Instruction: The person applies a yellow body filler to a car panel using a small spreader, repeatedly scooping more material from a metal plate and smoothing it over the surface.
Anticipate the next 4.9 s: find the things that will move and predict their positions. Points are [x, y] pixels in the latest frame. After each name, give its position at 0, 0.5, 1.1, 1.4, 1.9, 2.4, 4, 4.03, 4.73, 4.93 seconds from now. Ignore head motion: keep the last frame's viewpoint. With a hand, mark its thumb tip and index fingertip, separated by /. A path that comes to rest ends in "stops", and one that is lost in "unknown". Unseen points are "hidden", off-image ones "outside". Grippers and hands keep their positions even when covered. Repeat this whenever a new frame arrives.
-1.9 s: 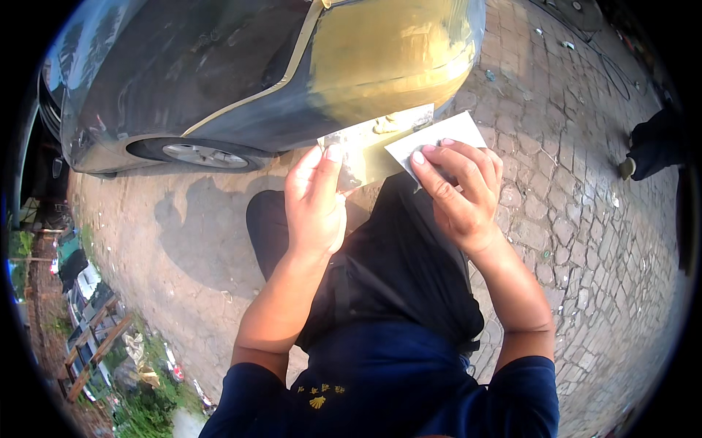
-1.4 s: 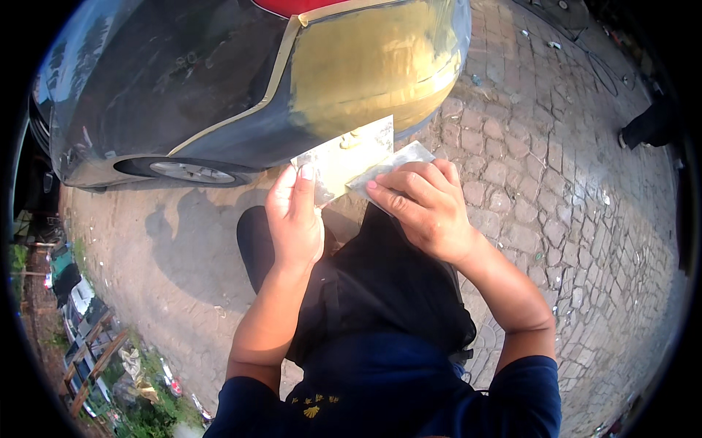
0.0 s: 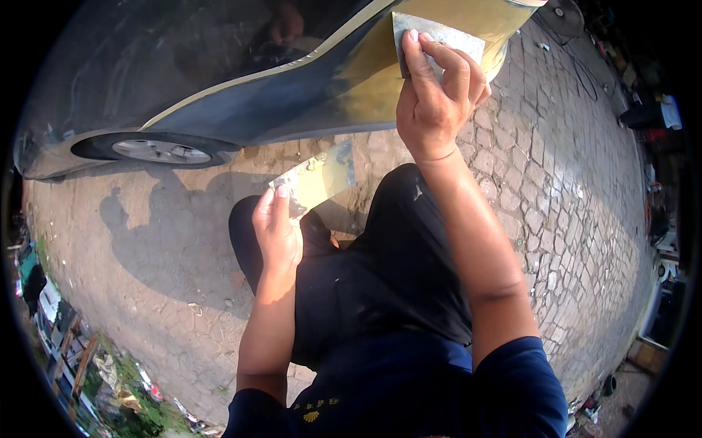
metal plate with yellow filler: [315, 178] [303, 181] [304, 180] [301, 181] [329, 176] [371, 168] [308, 176] stops
thin metal filler spreader: [437, 49] [418, 86] [412, 69] [392, 116] [433, 72] [448, 158] [374, 102] [372, 107] [386, 93] [399, 104]
left hand: [280, 188]/[294, 179] [268, 193]/[282, 183] [269, 192]/[284, 181] [266, 192]/[278, 179] [287, 190]/[303, 174] [324, 178]/[340, 161] [277, 181]/[288, 173] stops
right hand: [417, 65]/[405, 38] [410, 101]/[397, 78] [389, 79]/[380, 57] [388, 129]/[375, 108] [419, 79]/[408, 60] [451, 178]/[447, 161] [363, 117]/[348, 97] [367, 119]/[352, 97] [369, 102]/[359, 82] [398, 114]/[384, 92]

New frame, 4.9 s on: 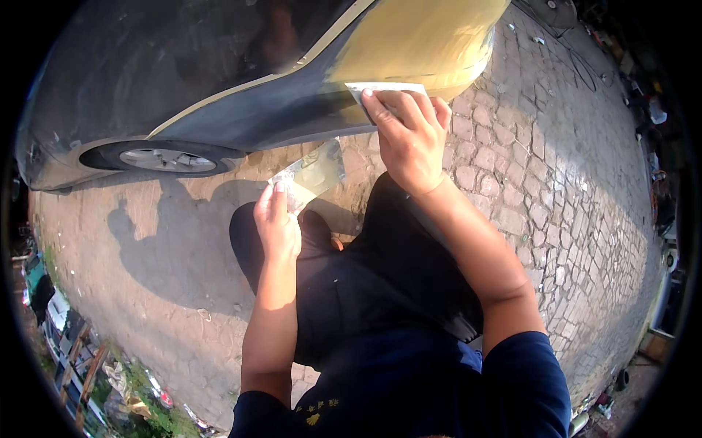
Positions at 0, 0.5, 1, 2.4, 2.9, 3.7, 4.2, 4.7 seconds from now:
metal plate with yellow filler: [307, 175] [314, 174] [394, 185] [391, 168] [341, 181] [337, 185] stops
thin metal filler spreader: [387, 102] [415, 76] [454, 166] [508, 38] [510, 54] [483, 26] [481, 22] [504, 29]
left hand: [278, 184]/[288, 175] [283, 181]/[293, 170] [345, 168]/[360, 159] [360, 170]/[367, 159] [310, 182]/[321, 171] unknown
right hand: [387, 112]/[372, 91] [407, 88]/[394, 68] [472, 176]/[447, 163] [512, 61]/[520, 38] [524, 55]/[517, 39] [475, 38]/[485, 17] [474, 37]/[484, 14] [502, 39]/[506, 22]

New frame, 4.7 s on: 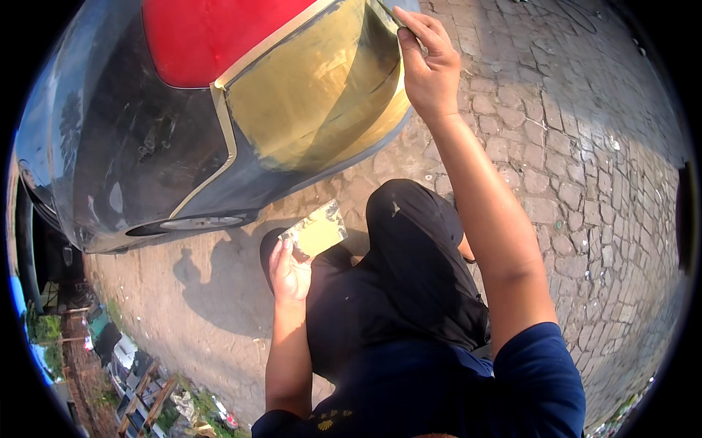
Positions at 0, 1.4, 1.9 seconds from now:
metal plate with yellow filler: [315, 231] [327, 223] [330, 222]
thin metal filler spreader: [396, 24] [391, 75] [412, 79]
left hand: [284, 240]/[295, 228] [297, 227]/[309, 216] [299, 226]/[310, 215]
right hand: [402, 36]/[393, 15] [402, 93]/[380, 84] [422, 89]/[402, 79]

